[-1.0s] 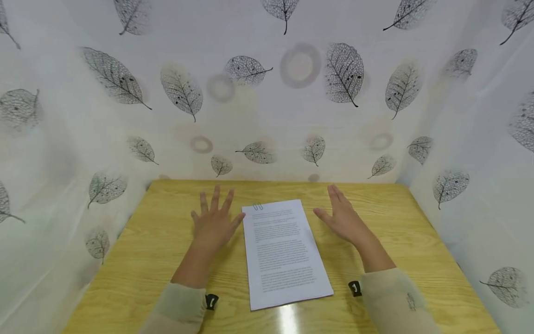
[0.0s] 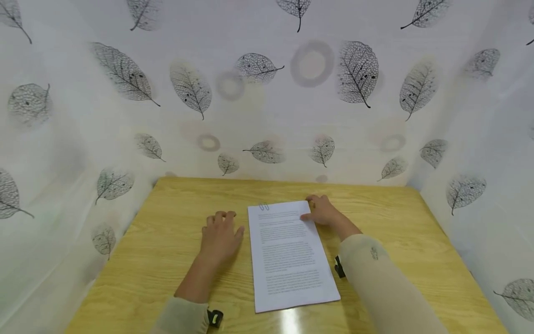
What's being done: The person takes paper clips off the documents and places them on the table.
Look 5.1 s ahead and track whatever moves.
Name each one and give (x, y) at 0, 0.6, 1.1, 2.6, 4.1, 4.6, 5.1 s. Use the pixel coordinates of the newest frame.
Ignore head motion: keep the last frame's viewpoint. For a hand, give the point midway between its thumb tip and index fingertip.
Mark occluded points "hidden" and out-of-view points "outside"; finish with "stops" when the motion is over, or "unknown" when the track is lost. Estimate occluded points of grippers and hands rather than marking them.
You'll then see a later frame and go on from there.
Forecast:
stack of printed documents: (289, 252) (288, 254) (288, 254) (285, 258) (291, 263) stops
dark paper clip: (261, 207) (261, 207) (261, 207) (267, 203) (263, 204) (252, 203) (246, 204)
left hand: (239, 220) (242, 219) (248, 212) (266, 203) (263, 205) (252, 202) (246, 204)
right hand: (303, 208) (310, 208) (313, 210) (309, 219) stops

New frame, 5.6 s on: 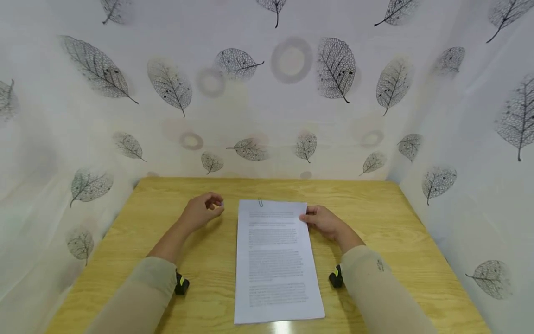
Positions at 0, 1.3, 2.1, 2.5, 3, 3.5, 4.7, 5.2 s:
left hand: (222, 205) (219, 211) (218, 209) (228, 195) (250, 196) (260, 201) stops

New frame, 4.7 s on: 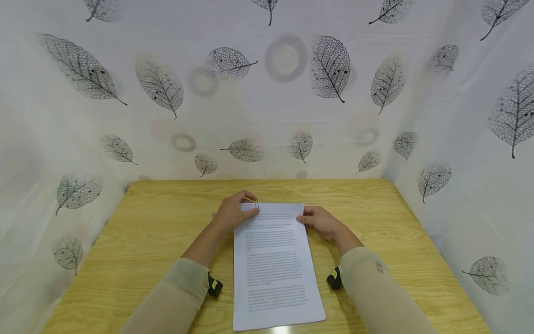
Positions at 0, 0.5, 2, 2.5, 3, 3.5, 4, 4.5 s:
dark paper clip: (256, 204) (256, 204) (228, 194) (221, 198) (221, 207) (220, 212) stops
left hand: (257, 206) (256, 206) (229, 196) (221, 200) (221, 209) (219, 212) stops

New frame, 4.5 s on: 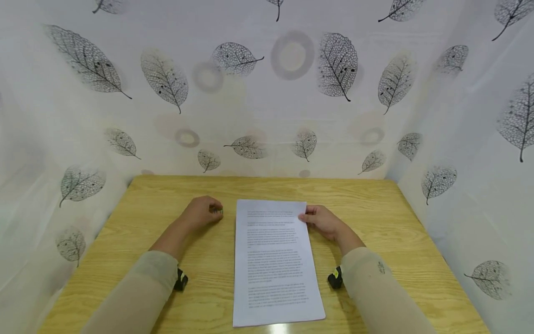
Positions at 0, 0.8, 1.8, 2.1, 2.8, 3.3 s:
stack of printed documents: (275, 258) (275, 258) (278, 249) (279, 244) stops
left hand: (222, 213) (217, 194) (221, 201) (223, 205) (225, 208) (227, 208)
right hand: (296, 215) (296, 216) (301, 210) stops

